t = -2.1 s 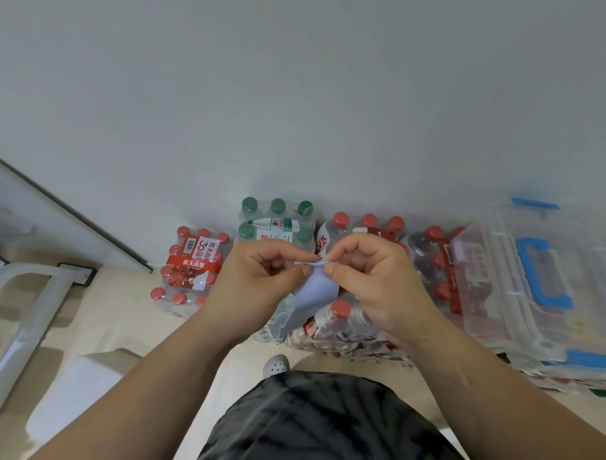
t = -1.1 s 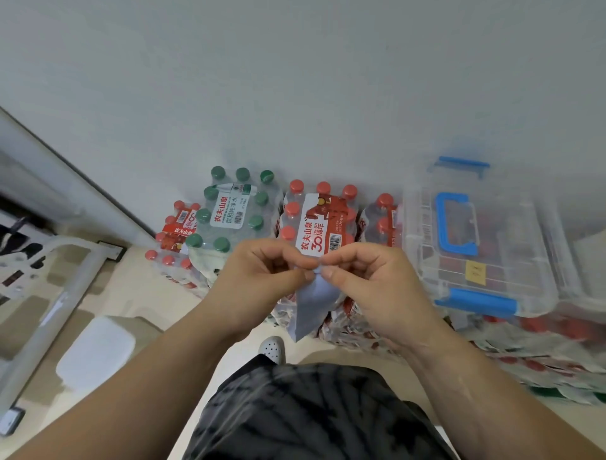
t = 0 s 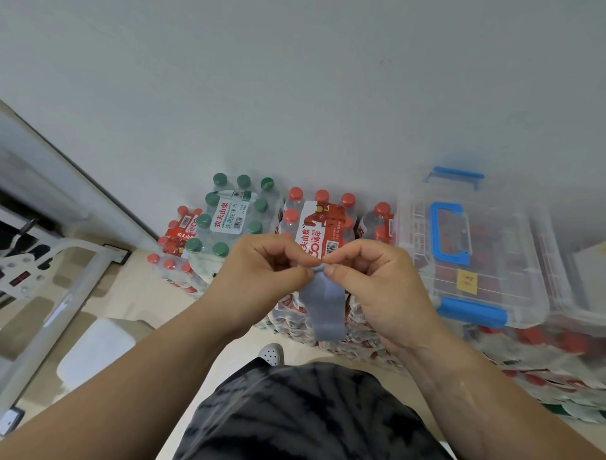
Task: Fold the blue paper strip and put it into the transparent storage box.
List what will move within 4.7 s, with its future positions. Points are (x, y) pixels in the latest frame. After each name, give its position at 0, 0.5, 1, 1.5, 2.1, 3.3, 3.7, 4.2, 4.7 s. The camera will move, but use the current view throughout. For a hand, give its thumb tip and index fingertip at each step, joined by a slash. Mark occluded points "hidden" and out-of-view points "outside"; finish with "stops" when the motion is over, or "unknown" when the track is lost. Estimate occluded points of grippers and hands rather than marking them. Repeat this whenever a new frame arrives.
light blue paper strip: (325, 302) (318, 296) (322, 304) (333, 286) (331, 267) (362, 86) outside outside outside
left hand: (309, 268)/(317, 265) (309, 270)/(317, 263) (313, 269)/(325, 256) (318, 254)/(328, 242) (317, 231)/(325, 219) outside outside outside unknown
right hand: (327, 268)/(323, 260) (324, 266)/(324, 251) (327, 269)/(325, 260) (328, 249)/(329, 243) (332, 231)/(334, 223) outside outside outside unknown

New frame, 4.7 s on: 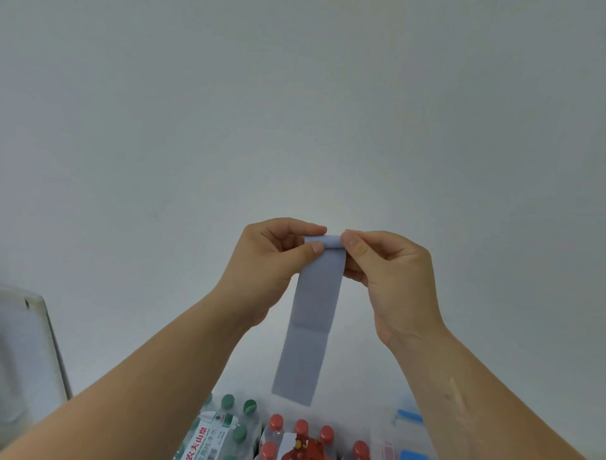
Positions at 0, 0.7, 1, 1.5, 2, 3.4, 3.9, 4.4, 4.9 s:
light blue paper strip: (312, 317) (316, 312) (338, 313) (359, 329) (359, 319) (381, 326) (378, 326) (375, 341) (346, 338)
left hand: (318, 245)/(323, 233) (321, 235)/(323, 227) (328, 244)/(331, 235) (342, 258)/(348, 247) (345, 262)/(351, 245) (363, 275)/(367, 259) (363, 288)/(368, 272) (361, 305)/(367, 288) (336, 309)/(340, 295)
right hand: (346, 235)/(343, 236) (346, 235)/(346, 240) (350, 249)/(350, 244) (368, 263)/(374, 261) (377, 257)/(379, 257) (403, 278)/(405, 270) (402, 285)/(404, 285) (396, 294)/(403, 302) (370, 303)/(375, 301)

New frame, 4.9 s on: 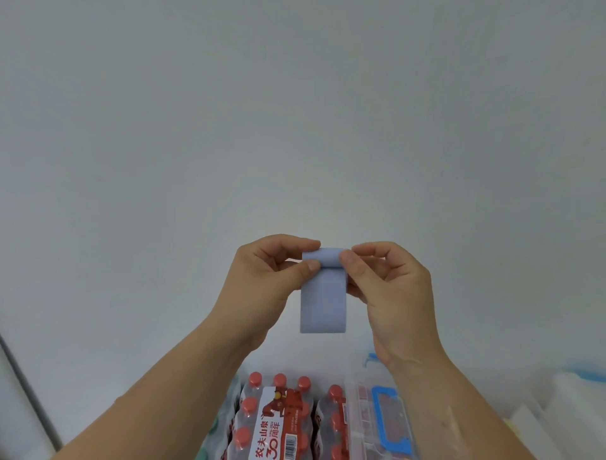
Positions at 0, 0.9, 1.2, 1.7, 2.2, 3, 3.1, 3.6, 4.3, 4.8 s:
light blue paper strip: (324, 289) (255, 304) (253, 331) (278, 364) (318, 391) outside outside (528, 440) (577, 413) outside
left hand: (313, 263)/(317, 248) (249, 288)/(255, 276) (256, 316)/(261, 305) (278, 348)/(282, 341) (316, 377)/(315, 369) outside/(474, 453) outside (519, 437)/(523, 427) (580, 420)/(594, 398) outside
right hand: (347, 253)/(352, 252) (268, 292)/(270, 290) (269, 312)/(272, 320) (294, 355)/(289, 355) (337, 387)/(331, 393) outside outside (544, 443)/(550, 437) (582, 411)/(603, 426) outside

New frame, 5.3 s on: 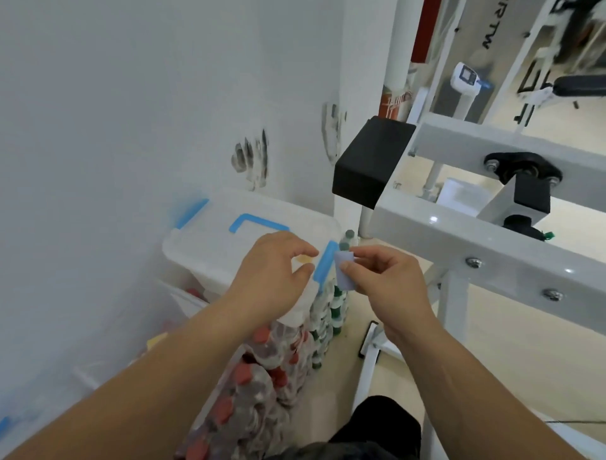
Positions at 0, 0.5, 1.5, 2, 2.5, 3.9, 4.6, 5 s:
light blue paper strip: (345, 269) (332, 264) (344, 266) (344, 270) (341, 267) (334, 270) (322, 267) (341, 259)
translucent white box lid with blue handle: (254, 239) (254, 239) (254, 239) (254, 239) (254, 239) (262, 214) (246, 204) (247, 245)
left hand: (310, 260)/(316, 247) (314, 265)/(317, 264) (323, 271)/(323, 267) (324, 268)/(319, 265) (330, 286)/(318, 267) (299, 241)/(288, 226) (267, 224)/(254, 215) (306, 297)/(293, 276)
right hand: (344, 259)/(347, 250) (332, 253)/(335, 245) (344, 256)/(345, 247) (344, 260)/(346, 252) (342, 263)/(343, 251) (334, 267)/(338, 253) (316, 264)/(319, 254) (336, 255)/(340, 248)

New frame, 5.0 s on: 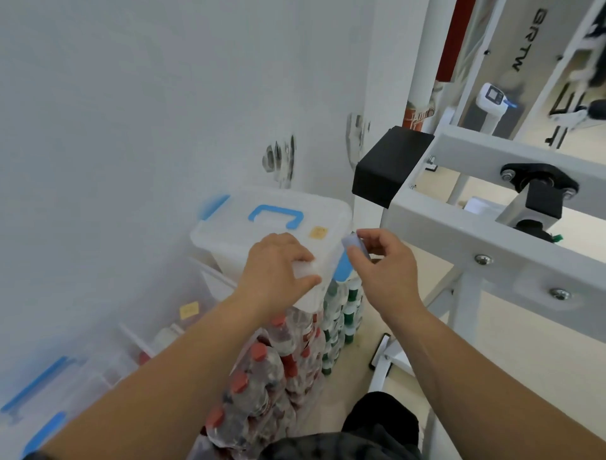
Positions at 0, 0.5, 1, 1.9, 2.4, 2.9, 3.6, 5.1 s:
light blue paper strip: (355, 246) (277, 219) (274, 227) (341, 246) (351, 236) (345, 226) (258, 266) (252, 239)
translucent white box lid with blue handle: (273, 228) (265, 224) (265, 224) (274, 233) (275, 226) (243, 220) (166, 337) (149, 372)
left hand: (321, 278)/(310, 259) (240, 226)/(222, 205) (233, 219)/(222, 207) (312, 298)/(312, 268) (314, 269)/(313, 253) (308, 267)/(309, 244) (261, 321)/(248, 302) (232, 260)/(211, 234)
right hand: (350, 241)/(355, 236) (268, 212)/(273, 210) (268, 224)/(272, 220) (335, 243)/(338, 235) (348, 234)/(352, 224) (341, 228)/(345, 213) (251, 271)/(247, 256) (240, 236)/(254, 232)

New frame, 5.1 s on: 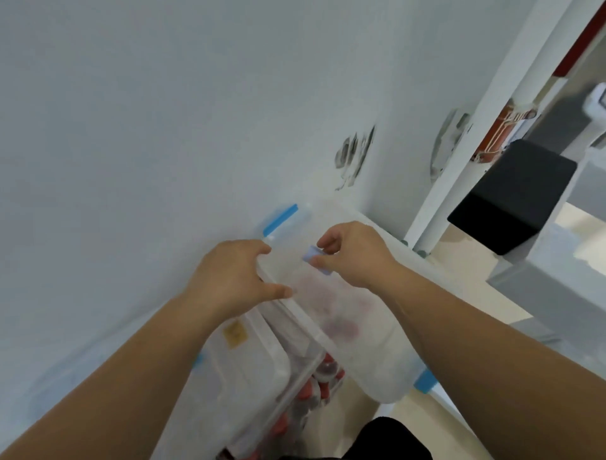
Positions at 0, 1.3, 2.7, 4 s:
light blue paper strip: (317, 258) (285, 280) hidden hidden
translucent white box lid with blue handle: (185, 389) (185, 389) (187, 364) (363, 268)
left hand: (296, 289)/(270, 243) (288, 289)/(269, 234) (136, 403)/(85, 369) (340, 287)/(323, 245)
right hand: (305, 254)/(320, 248) (283, 287)/(293, 284) (240, 317)/(236, 290) (456, 315)/(460, 295)

